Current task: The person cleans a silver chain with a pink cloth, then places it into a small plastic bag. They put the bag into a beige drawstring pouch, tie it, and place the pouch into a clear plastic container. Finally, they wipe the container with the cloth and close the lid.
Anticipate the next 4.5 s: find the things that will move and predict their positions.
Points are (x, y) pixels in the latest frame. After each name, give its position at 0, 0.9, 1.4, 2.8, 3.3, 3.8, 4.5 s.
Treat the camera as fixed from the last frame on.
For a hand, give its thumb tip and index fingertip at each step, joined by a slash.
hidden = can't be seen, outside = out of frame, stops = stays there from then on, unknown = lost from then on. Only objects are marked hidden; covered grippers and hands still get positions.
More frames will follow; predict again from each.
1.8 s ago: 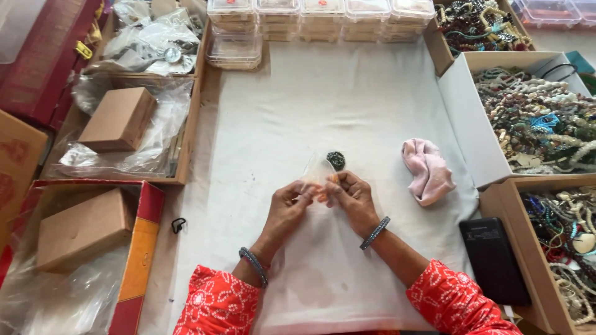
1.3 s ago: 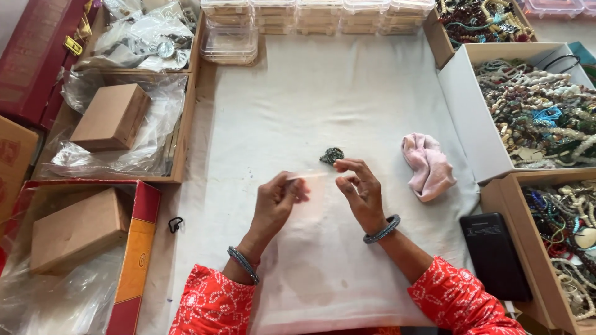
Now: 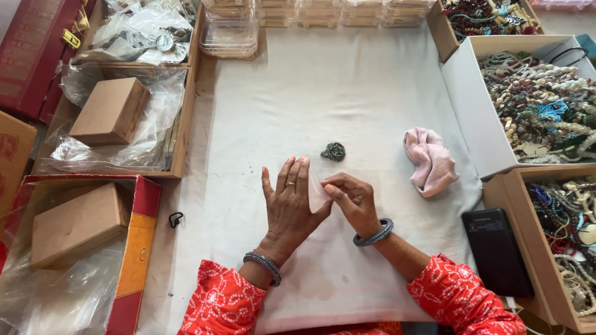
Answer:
small clear plastic bag: (318, 188) (306, 172) (315, 179) (327, 185) (321, 183) (318, 190) (303, 182)
left hand: (331, 195)/(304, 159) (320, 185)/(315, 187) (314, 183)/(313, 184) (337, 202)/(320, 155) (315, 199)/(304, 151) (321, 208)/(317, 166) (318, 191)/(297, 163)
right hand: (331, 185)/(324, 184) (322, 192)/(319, 185) (324, 188)/(326, 186) (330, 190)/(319, 172) (319, 190)/(312, 181) (313, 197)/(309, 187) (332, 161)/(337, 151)

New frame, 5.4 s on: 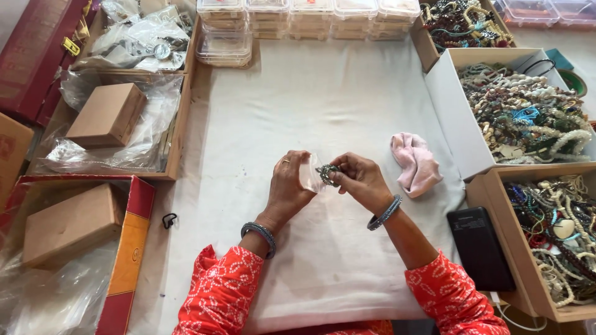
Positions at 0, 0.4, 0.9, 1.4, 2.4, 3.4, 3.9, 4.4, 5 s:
coiled dark silver chain: (328, 173) (323, 180) (315, 177) (310, 185) (314, 174) (297, 162) stops
small clear plastic bag: (312, 174) (319, 180) (319, 178) (322, 175) (325, 164) (312, 160) stops
left hand: (324, 181)/(308, 155) (328, 186)/(317, 161) (329, 185)/(315, 154) (339, 197)/(312, 138) (316, 174)/(308, 153) unknown
right hand: (331, 174)/(330, 165) (327, 182)/(328, 172) (332, 168)/(331, 161) (332, 169)/(331, 169) (342, 161)/(344, 152) (341, 166)/(343, 155) (342, 169)/(343, 159) (339, 169)/(339, 160) (338, 173)/(337, 166)

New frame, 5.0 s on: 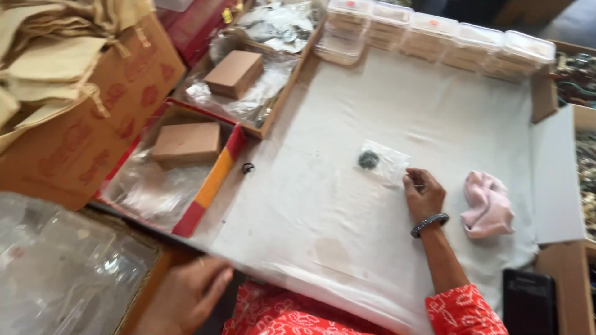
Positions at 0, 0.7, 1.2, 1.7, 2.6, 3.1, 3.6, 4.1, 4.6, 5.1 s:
beige drawstring pouch: hidden hidden outside (182, 98) (374, 164) (380, 173) stops
left hand: (230, 275)/(228, 268) outside (23, 113)/outside (159, 110)/(162, 101) (372, 155)/(372, 135) (390, 194)/(388, 147) (390, 197)/(388, 142) (391, 194)/(386, 139) (386, 202)/(390, 144) (385, 195)/(391, 151)
right hand: (406, 177)/(408, 171) (407, 182)/(409, 175) (403, 181)/(405, 175) (401, 181)/(403, 175) (388, 176)/(386, 173) (389, 177)/(386, 177) (390, 178)/(385, 177) (403, 174)/(401, 171) (388, 182)/(388, 168) (388, 184)/(386, 166)

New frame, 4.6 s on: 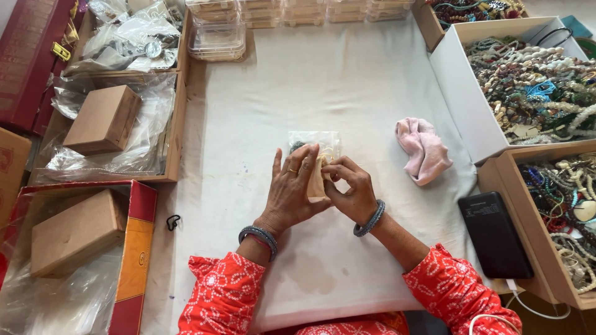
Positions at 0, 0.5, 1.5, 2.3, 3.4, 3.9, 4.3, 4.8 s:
coiled dark silver chain: (297, 147) (297, 147) (323, 149) (339, 152) (334, 170) (330, 167) (327, 169) (322, 165)
small clear plastic bag: (315, 141) (315, 141) (330, 147) (341, 145) (327, 171) (327, 167) (324, 169) (320, 165)
beige drawstring pouch: (318, 177) (317, 177) (279, 160) (292, 167) (304, 175) (302, 178) (295, 171) (278, 171)
left hand: (333, 202)/(313, 144) (329, 196)/(317, 151) (296, 167)/(272, 142) (304, 178)/(284, 144) (314, 186)/(301, 146) (318, 189)/(299, 166) (298, 171)/(293, 176) (303, 171)/(300, 173)
right hand: (327, 181)/(322, 167) (328, 184)/(319, 169) (350, 144)/(350, 125) (333, 150)/(348, 137) (321, 173)/(315, 167) (320, 168)/(317, 160) (318, 169)/(315, 161) (307, 171)/(312, 158)

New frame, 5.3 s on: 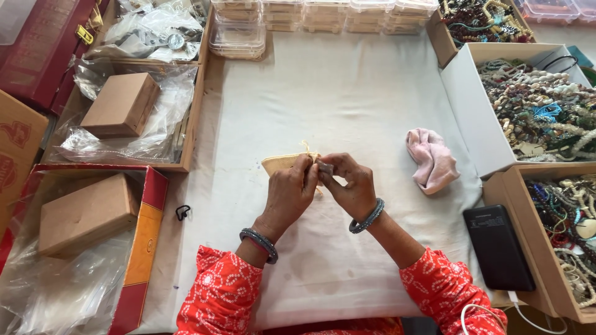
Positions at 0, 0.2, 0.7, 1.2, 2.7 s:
beige drawstring pouch: (287, 165) (287, 168) (292, 168) (334, 166) (320, 160)
left hand: (317, 166)/(313, 169) (318, 167)/(316, 171) (315, 164)/(317, 174) (314, 164)/(304, 149) (308, 164)/(308, 160)
right hand: (319, 172)/(323, 160) (319, 172)/(319, 162) (320, 171)/(317, 162) (335, 167)/(328, 160) (337, 149)/(334, 146)

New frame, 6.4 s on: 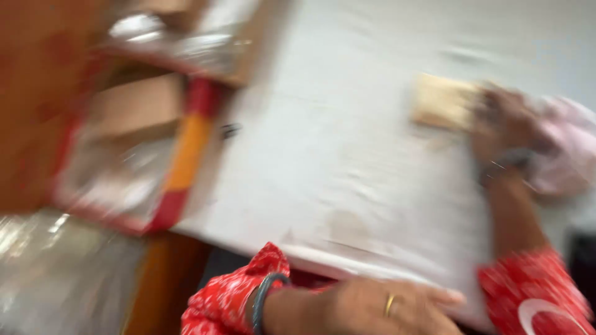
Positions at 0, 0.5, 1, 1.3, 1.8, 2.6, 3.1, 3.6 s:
beige drawstring pouch: (449, 103) (439, 99) (429, 94) (421, 104) (487, 59) (503, 46) stops
clear plastic container: hidden hidden hidden hidden (357, 112) (408, 118) (415, 115) (434, 114)
pink cloth: (563, 144) (563, 144) (563, 144) (563, 144) (563, 144) (440, 96) (452, 100) (495, 105)
left hand: outside/(412, 328) (92, 286)/(77, 273) (33, 234)/outside (78, 202)/(50, 160) (337, 98)/(333, 65) (411, 145)/(419, 70) (414, 145)/(419, 66) (428, 125)/(427, 88)

